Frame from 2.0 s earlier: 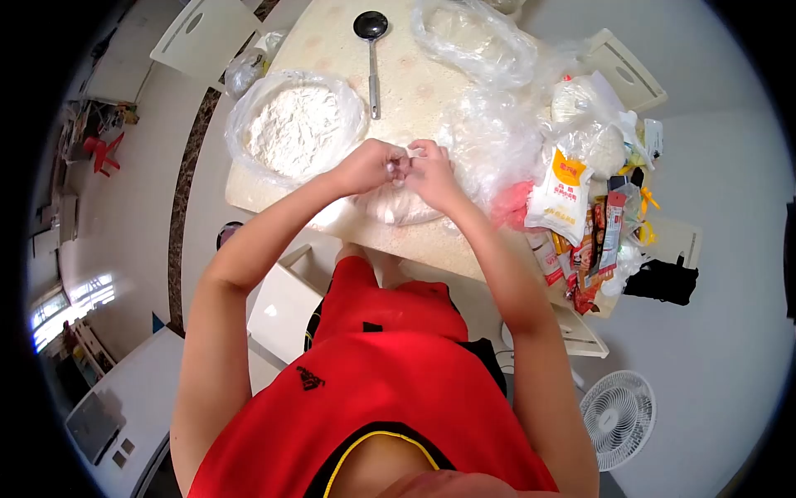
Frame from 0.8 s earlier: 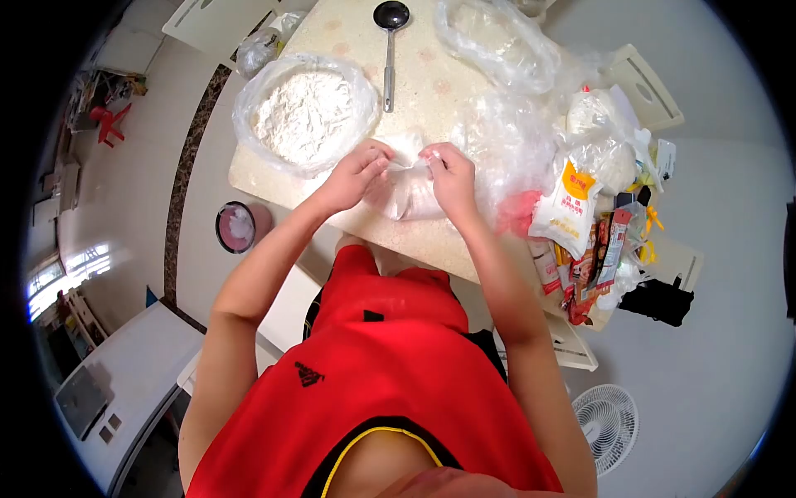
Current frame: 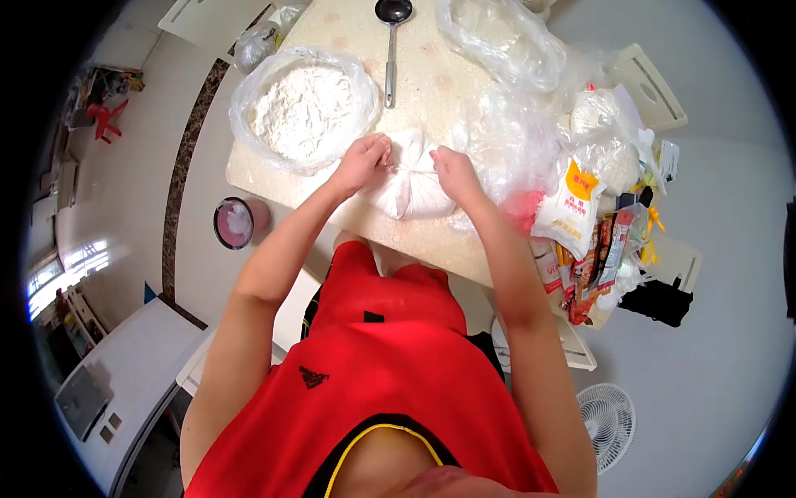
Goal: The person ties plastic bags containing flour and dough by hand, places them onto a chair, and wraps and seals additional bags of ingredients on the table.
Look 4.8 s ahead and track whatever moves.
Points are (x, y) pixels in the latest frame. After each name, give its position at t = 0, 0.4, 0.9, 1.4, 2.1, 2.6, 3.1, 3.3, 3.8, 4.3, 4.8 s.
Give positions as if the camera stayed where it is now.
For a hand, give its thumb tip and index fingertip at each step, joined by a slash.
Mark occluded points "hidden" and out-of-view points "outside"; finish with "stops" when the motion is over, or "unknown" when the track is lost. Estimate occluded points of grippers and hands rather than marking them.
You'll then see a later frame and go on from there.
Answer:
left hand: (389, 137)/(384, 159) (388, 130)/(386, 152) (383, 148)/(380, 170) (406, 178)/(402, 175) (385, 172)/(392, 174) (389, 181)/(395, 179) (394, 173)/(397, 164) (389, 174)/(389, 167) (380, 182)/(372, 178) (384, 167)/(379, 170) (385, 164)/(377, 169)
right hand: (431, 150)/(440, 159) (429, 151)/(432, 159) (417, 165)/(422, 171) (412, 167)/(412, 168) (430, 172)/(433, 172) (410, 177)/(407, 167) (409, 170)/(409, 157) (405, 168)/(402, 155) (412, 166)/(408, 162) (392, 182)/(403, 176) (399, 191)/(405, 187)

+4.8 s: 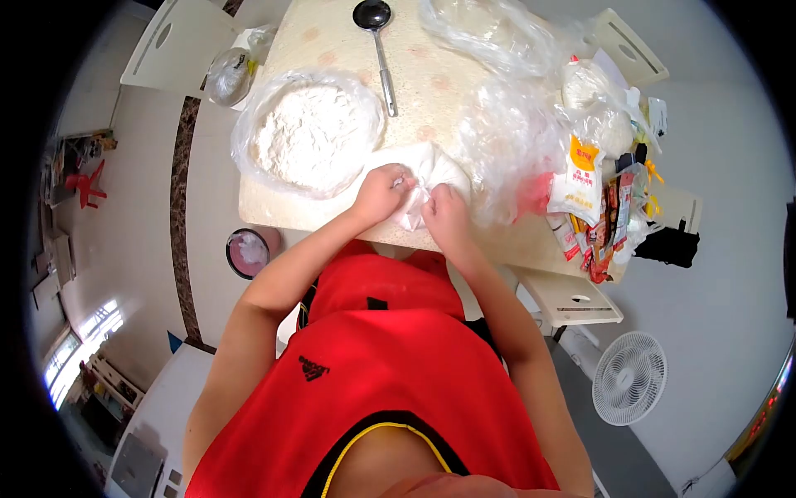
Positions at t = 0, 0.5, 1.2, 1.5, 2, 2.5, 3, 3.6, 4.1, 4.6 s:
clear plastic bag: (595, 123) (595, 123) (595, 123) (595, 123) (595, 123) (595, 123) (595, 123) (591, 126) (635, 204) (597, 233)
left hand: (413, 180)/(406, 186) (415, 185)/(412, 188) (411, 186)/(410, 188) (412, 183)/(410, 188) (278, 102)/(309, 108) (366, 135)/(376, 107) (515, 175)/(527, 159) (548, 188)/(549, 184) (596, 192)/(621, 149) (555, 175)/(562, 187)
right hand: (429, 202)/(434, 197) (420, 176)/(420, 168) (432, 190)/(436, 179) (426, 195)/(429, 185) (293, 125)/(300, 113) (516, 191)/(518, 187) (489, 219)/(492, 207) (594, 125)/(606, 126) (656, 217)/(650, 222) (637, 253)/(636, 266)

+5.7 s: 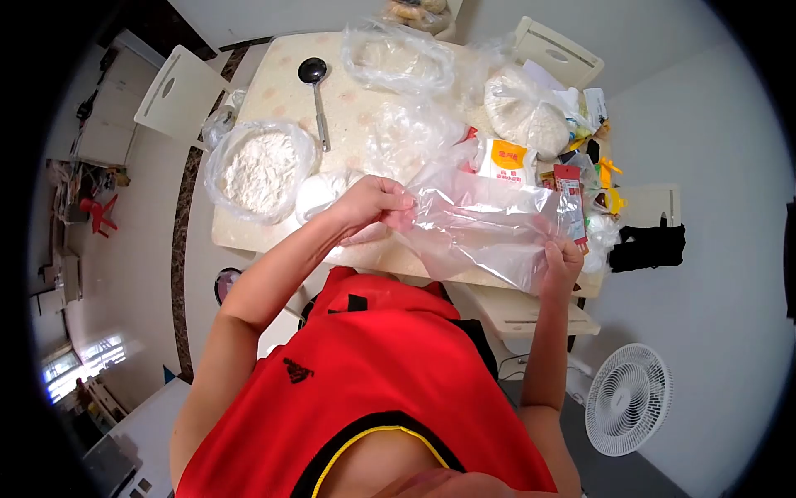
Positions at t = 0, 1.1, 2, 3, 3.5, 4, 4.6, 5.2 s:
small white bag of flour: (326, 199) (326, 199) (344, 206) (275, 206) (216, 237) (320, 230) (408, 218) (409, 184)
clear plastic bag: (479, 227) (417, 215) (478, 222) (395, 197) (305, 183) (337, 184) (399, 203) (397, 212)
left hand: (410, 200)/(410, 206) (350, 175)/(347, 168) (327, 212)/(317, 207) (227, 198)/(202, 203) (165, 254)/(148, 245) (289, 284)/(272, 266) (392, 241)/(380, 236) (388, 171)/(385, 183)
right hand: (547, 246)/(545, 254) (486, 228)/(486, 229) (531, 241)/(527, 242) (396, 185)/(392, 177) (327, 177)/(320, 177) (371, 205)/(363, 202) (441, 235)/(432, 233) (374, 264)/(369, 257)

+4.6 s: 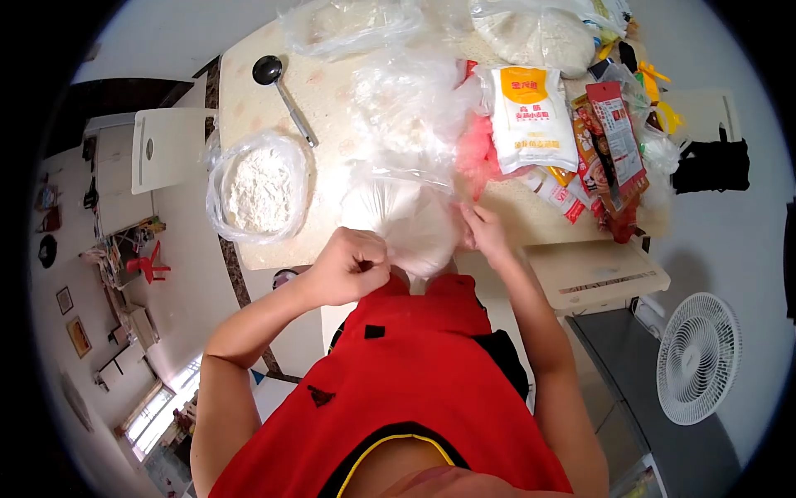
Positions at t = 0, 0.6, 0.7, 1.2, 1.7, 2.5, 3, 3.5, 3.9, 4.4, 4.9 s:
small white bag of flour: (400, 224) (384, 187) (386, 183) (372, 222) (349, 229) (354, 228) (336, 206) (321, 249) (288, 256) (290, 258) (299, 254)
clear plastic bag: (404, 184) (405, 194) (401, 198) (391, 222) (380, 224) (389, 232) (385, 207) (388, 234) (330, 256) (361, 229) (340, 239)
left hand: (381, 270)/(363, 272) (339, 197)/(337, 219) (345, 195)/(342, 222) (345, 235)/(340, 259) (322, 258)/(316, 279) (317, 235)/(323, 247) (305, 240)/(319, 227) (295, 263)/(310, 250) (289, 283)/(296, 270) (288, 297)/(294, 282) (283, 278)/(288, 262)
right hand: (463, 209)/(453, 207) (394, 264)/(388, 255) (366, 273)/(359, 253) (370, 292)/(363, 273) (397, 239)/(385, 241) (405, 248)/(434, 222) (367, 279)/(365, 271) (392, 186)/(399, 176) (385, 253)/(389, 257) (325, 186)/(327, 173) (375, 208)/(391, 198)

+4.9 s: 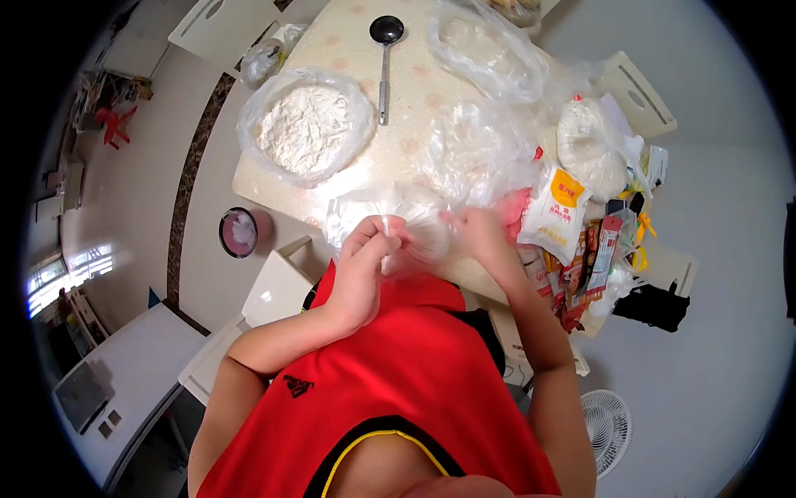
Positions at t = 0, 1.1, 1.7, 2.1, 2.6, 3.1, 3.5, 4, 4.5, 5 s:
left hand: (391, 239)/(399, 228) (352, 210)/(337, 183) (374, 218)/(383, 217) (403, 216)/(420, 186) (400, 233)/(412, 219) (418, 195)/(419, 208) (398, 217)/(399, 218) (397, 214)/(394, 207) (374, 226)/(371, 231) (406, 225)/(412, 215)
right hand: (444, 219)/(454, 218) (446, 238)/(441, 251) (432, 234)/(441, 234) (394, 241)/(392, 235) (410, 203)/(412, 199) (422, 208)/(421, 198) (417, 207)/(415, 201) (406, 201)/(411, 203) (428, 215)/(429, 219) (413, 221)/(413, 222)

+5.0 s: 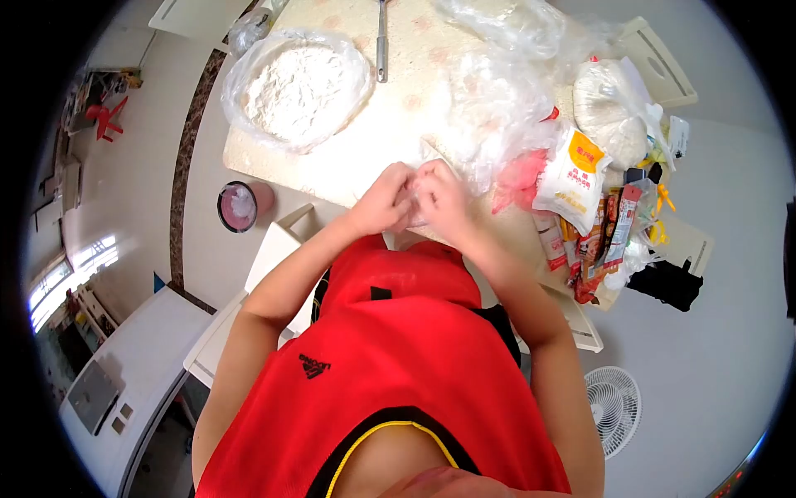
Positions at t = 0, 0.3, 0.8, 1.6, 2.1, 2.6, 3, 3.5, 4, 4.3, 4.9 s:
small white bag of flour: (404, 187) (405, 187) (408, 189) (402, 185) (404, 187) (405, 188) (426, 206) (375, 362) (310, 489) outside (229, 462)
clear plastic bag: (404, 193) (405, 193) (408, 195) (402, 191) (402, 191) (404, 192) (426, 210) (375, 370) (312, 493) outside (228, 464)
left hand: (410, 189)/(416, 179) (406, 190)/(412, 187) (404, 190)/(406, 191) (406, 188)/(409, 182) (397, 185)/(399, 179) (393, 187)/(391, 186) (412, 187)/(389, 213) (297, 468)/(311, 474) outside outside (214, 474)/(224, 475)
right hand: (417, 185)/(417, 186) (422, 184)/(421, 176) (420, 178)/(426, 177) (416, 188)/(418, 177) (414, 178)/(414, 173) (423, 187)/(425, 173) (462, 216)/(467, 205) (398, 283)/(362, 295) (296, 458)/(298, 465) (293, 485)/(297, 482) (228, 434)/(242, 437)

